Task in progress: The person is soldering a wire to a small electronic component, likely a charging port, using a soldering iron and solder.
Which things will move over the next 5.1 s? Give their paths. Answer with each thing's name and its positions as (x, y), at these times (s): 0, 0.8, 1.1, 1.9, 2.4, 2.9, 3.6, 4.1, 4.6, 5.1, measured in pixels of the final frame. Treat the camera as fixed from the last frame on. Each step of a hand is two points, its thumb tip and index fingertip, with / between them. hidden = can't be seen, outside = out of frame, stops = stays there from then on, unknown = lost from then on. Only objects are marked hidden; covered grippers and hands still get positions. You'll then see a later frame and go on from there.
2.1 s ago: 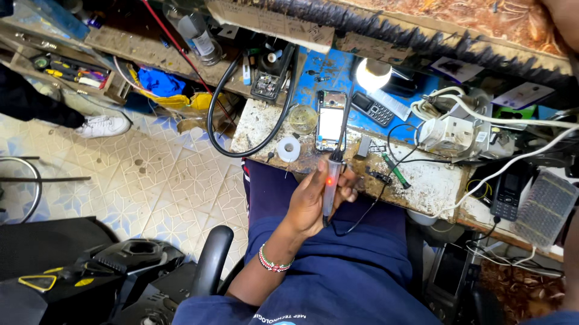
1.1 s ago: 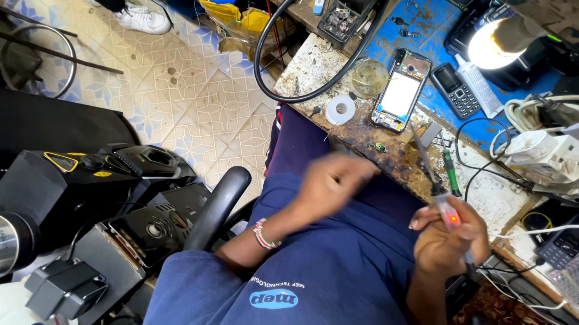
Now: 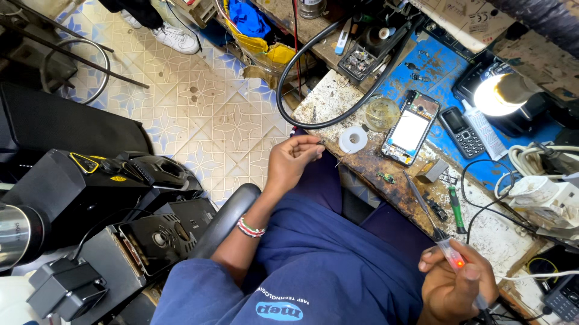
soldering iron with translucent handle: (443, 243) (412, 227) (392, 216) (393, 198) (406, 211) (401, 202) (398, 206) (402, 206) (405, 208) (407, 205)
tiny metal charging port: (324, 145) (330, 175) (329, 166) stops
left hand: (321, 149)/(319, 140) (324, 175)/(325, 173) (326, 167)/(326, 163) stops
right hand: (471, 267)/(454, 245) (425, 230)/(423, 227) (400, 218)/(403, 215) (396, 207)/(406, 202) (421, 208)/(429, 210) (411, 206)/(419, 204) (409, 209)/(416, 206) (413, 208)/(419, 206) (417, 208)/(422, 208) (419, 206)/(424, 206)

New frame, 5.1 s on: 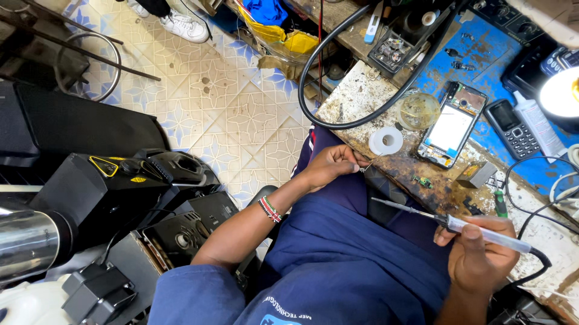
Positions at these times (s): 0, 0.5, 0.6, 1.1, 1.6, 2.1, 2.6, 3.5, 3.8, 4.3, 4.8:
soldering iron with translucent handle: (453, 223) (455, 223) (455, 224) (455, 219) (453, 219) (431, 210) (425, 205) stops
right hand: (470, 227)/(474, 225) (470, 227)/(473, 225) (471, 226)/(473, 225) (472, 223)/(470, 221) (465, 225)/(469, 222) (444, 214)/(446, 212) (436, 207)/(440, 205) stops

